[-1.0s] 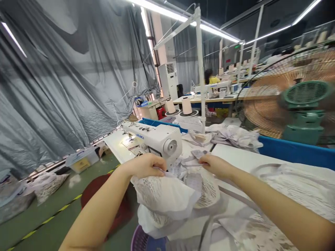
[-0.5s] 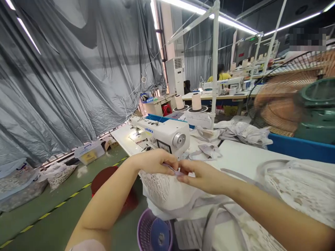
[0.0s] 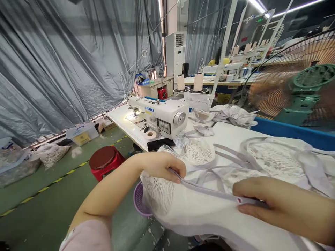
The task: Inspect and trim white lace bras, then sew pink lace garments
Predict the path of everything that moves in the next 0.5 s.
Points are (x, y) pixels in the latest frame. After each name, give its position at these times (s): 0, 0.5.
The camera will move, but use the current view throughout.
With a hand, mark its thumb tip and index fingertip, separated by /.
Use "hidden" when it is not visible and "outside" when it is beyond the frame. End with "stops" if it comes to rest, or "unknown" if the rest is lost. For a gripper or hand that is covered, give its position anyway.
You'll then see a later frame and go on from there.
white lace bra with lilac straps: (196, 207) (212, 196)
left hand: (177, 181)/(177, 180) (197, 177)/(199, 177)

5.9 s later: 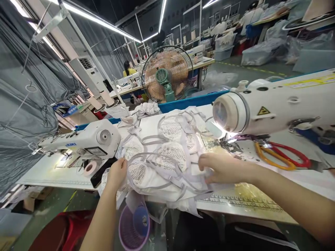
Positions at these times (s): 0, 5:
white lace bra with lilac straps: (160, 180) (165, 169)
left hand: (126, 161)/(126, 168) (143, 151)/(137, 149)

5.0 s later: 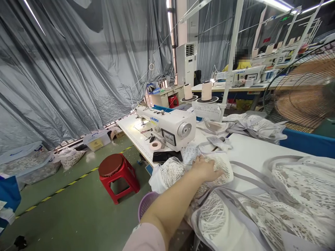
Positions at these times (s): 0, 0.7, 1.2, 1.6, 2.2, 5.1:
white lace bra with lilac straps: (246, 220) (246, 220) (247, 229) (266, 249) (249, 228) outside
left hand: (225, 171)/(212, 160) (202, 167)/(192, 159) (206, 199)/(204, 190) outside/(228, 245) (205, 231)/(204, 231) outside

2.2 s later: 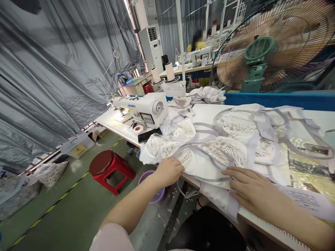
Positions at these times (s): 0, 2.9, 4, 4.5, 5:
white lace bra with lilac straps: (209, 162) outside outside outside outside
left hand: (182, 171)/(182, 172) outside outside/(227, 248) outside/(229, 248) outside

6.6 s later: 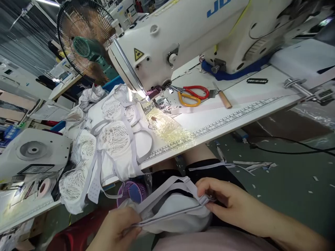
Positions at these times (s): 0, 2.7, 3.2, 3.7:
white lace bra with lilac straps: (170, 211) (178, 203) (179, 190) (172, 191)
left hand: (139, 225)/(143, 231) (150, 214)/(154, 207) (136, 208)/(141, 209) unknown

